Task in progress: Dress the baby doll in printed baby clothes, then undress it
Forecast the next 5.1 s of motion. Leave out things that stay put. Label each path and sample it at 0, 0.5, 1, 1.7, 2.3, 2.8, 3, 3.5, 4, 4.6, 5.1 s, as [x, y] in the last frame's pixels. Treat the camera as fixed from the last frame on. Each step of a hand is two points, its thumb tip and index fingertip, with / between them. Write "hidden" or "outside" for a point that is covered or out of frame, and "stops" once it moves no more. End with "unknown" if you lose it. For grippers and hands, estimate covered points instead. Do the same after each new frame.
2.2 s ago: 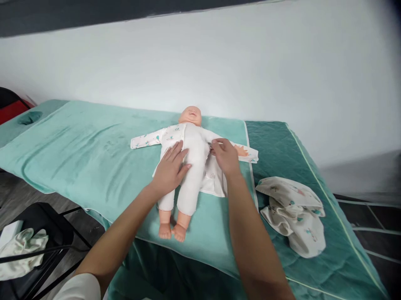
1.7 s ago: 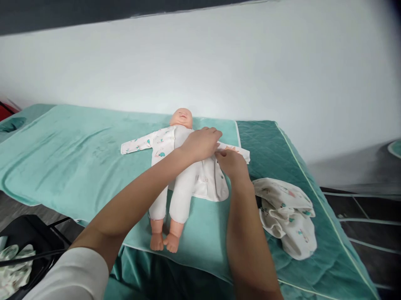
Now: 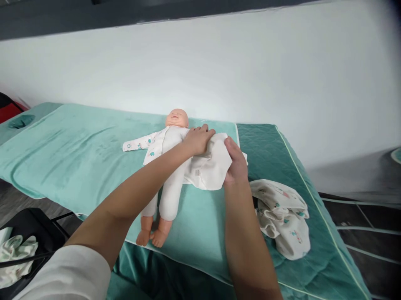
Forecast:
baby doll: [169, 154] [170, 163] [169, 166] [169, 166] [169, 166] [173, 157] [171, 154] [159, 156] stops
printed baby jacket: [198, 163] [174, 154] [170, 155] [175, 155] [176, 155] [180, 148] [179, 148] [175, 147] [173, 145] [168, 147] [168, 147]
printed baby pants: [283, 215] [283, 215] [283, 215] [283, 215] [283, 215] [283, 215] [283, 215] [283, 215] [283, 215] [283, 215] [280, 198]
left hand: [206, 145]/[211, 136] [170, 130]/[172, 129] [148, 170]/[151, 169] [151, 178]/[154, 175] [144, 161]/[147, 160] [164, 139]/[169, 140] [162, 137]/[167, 139] [143, 136]/[143, 139] [135, 136]/[129, 135] [156, 143]/[157, 143] [156, 152]/[152, 161]
right hand: [225, 138]/[219, 138] [193, 162]/[184, 151] [192, 152]/[192, 149] [195, 183]/[198, 181] [206, 165]/[203, 165] [196, 144]/[196, 145] [200, 145]/[202, 152] [184, 129]/[189, 130] [176, 151]/[176, 139] [209, 200]/[216, 187] [251, 207]/[265, 199]

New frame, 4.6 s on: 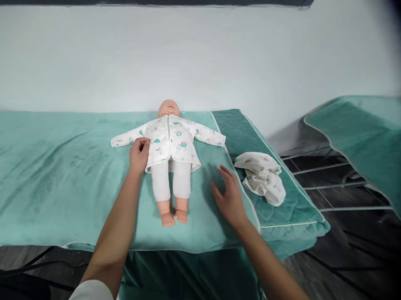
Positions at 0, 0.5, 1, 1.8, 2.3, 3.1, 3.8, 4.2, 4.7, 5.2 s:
printed baby pants: [262, 176] [262, 166] [259, 188] hidden hidden hidden outside [171, 285] [169, 236] [174, 225]
left hand: [147, 142]/[148, 141] [150, 150]/[148, 160] [159, 185]/[156, 192] unknown
right hand: [213, 183]/[216, 170] [244, 178]/[252, 169] unknown

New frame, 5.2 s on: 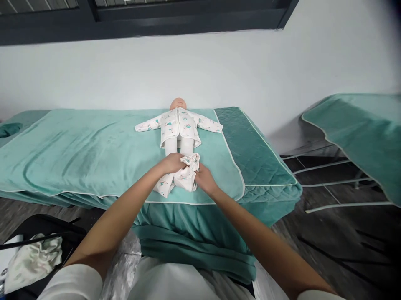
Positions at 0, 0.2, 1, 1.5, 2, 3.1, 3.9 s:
printed baby pants: [180, 174] [183, 171] [180, 155] [175, 155] stops
left hand: [187, 164]/[187, 167] [193, 160]/[192, 163] [186, 138]/[185, 133] [179, 140]/[178, 138] [177, 142]/[174, 142] [179, 143]/[175, 139] [169, 132]/[170, 135]
right hand: [190, 168]/[186, 162] [194, 165]/[193, 158] [197, 144]/[198, 142] [177, 138]/[180, 135] [175, 138]/[179, 141] [179, 133]/[183, 134] [174, 143]/[175, 146]

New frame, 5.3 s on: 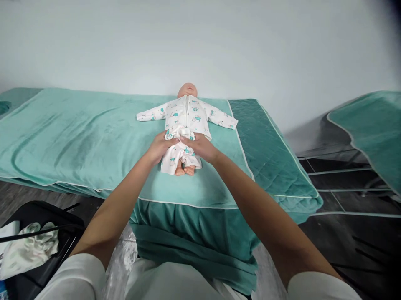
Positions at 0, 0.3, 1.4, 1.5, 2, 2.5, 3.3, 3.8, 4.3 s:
printed baby pants: [180, 152] [180, 154] [194, 170] [194, 170] [183, 165] [179, 162] [180, 170] [181, 155] [181, 157]
left hand: [181, 139]/[179, 133] [178, 139]/[174, 131] [188, 172]/[185, 171] [187, 174]/[184, 173] [174, 168]/[172, 167] [169, 155]/[166, 152] [168, 163]/[164, 155] [164, 139]/[166, 137] [169, 158]/[167, 164]
right hand: [179, 139]/[178, 140] [180, 143]/[177, 141] [183, 160]/[183, 160] [184, 161]/[184, 161] [185, 154]/[181, 154] [181, 157]/[181, 155] [184, 161]/[184, 158] [184, 146]/[183, 144] [177, 157]/[177, 152]

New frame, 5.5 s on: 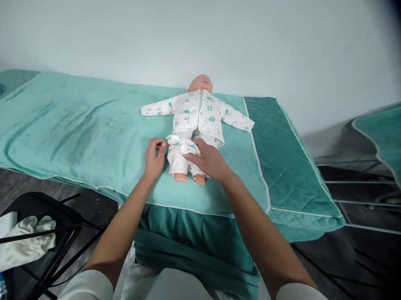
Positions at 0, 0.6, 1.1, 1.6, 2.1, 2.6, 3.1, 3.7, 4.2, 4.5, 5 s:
printed baby pants: [185, 156] [190, 161] [190, 161] [190, 161] [190, 161] [191, 159] [192, 160] [192, 154] stops
left hand: [164, 144]/[165, 145] [192, 128]/[193, 124] [146, 122]/[145, 129] [151, 127]/[149, 121] [174, 135]/[167, 142] [175, 134]/[172, 138] [178, 147]/[174, 147] [176, 134]/[173, 136] [176, 131]/[173, 135] [176, 130]/[175, 133] [176, 143]/[177, 134]
right hand: [185, 155]/[188, 149] [200, 129]/[200, 131] [254, 138]/[255, 142] [249, 143]/[253, 140] [214, 144]/[214, 149] [215, 143]/[215, 145] [217, 146]/[219, 149] [211, 133]/[216, 142] [214, 120]/[216, 128] [217, 136]/[216, 133] [217, 138]/[217, 139]

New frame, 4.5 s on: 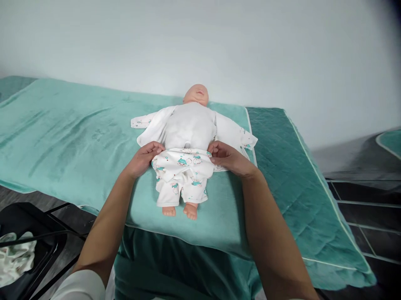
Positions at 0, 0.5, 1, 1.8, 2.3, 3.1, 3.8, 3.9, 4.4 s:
printed baby pants: [182, 173] [183, 173] [185, 168] [186, 161] stops
left hand: [163, 150]/[163, 151] [163, 164]/[164, 153] [164, 144]/[165, 144] [167, 134]/[170, 131] [168, 136]/[170, 128] [172, 138]/[175, 131] [175, 135]/[177, 128] [175, 138]/[178, 129] [176, 140]/[181, 134]
right hand: [209, 160]/[210, 154] [209, 162]/[211, 160] [211, 151]/[219, 152] [216, 131]/[220, 135] [209, 138]/[215, 136] unknown

